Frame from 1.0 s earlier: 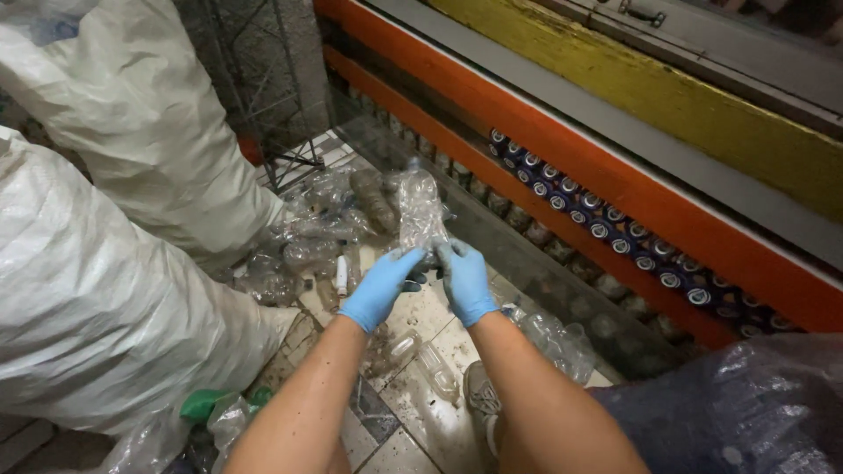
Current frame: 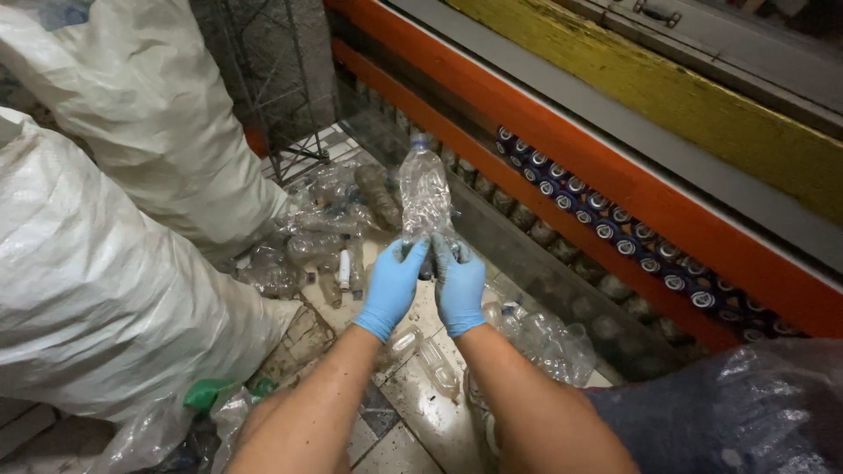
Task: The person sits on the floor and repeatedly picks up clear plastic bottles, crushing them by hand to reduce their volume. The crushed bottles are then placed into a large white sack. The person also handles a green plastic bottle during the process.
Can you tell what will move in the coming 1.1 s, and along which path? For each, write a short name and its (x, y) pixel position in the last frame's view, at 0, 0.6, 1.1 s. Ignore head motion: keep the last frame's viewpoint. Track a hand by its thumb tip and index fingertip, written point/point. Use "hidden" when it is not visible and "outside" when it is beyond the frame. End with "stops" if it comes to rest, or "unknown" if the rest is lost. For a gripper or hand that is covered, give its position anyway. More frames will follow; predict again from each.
right hand: (428, 232)/(430, 253) (447, 236)/(444, 251) (436, 240)/(423, 234)

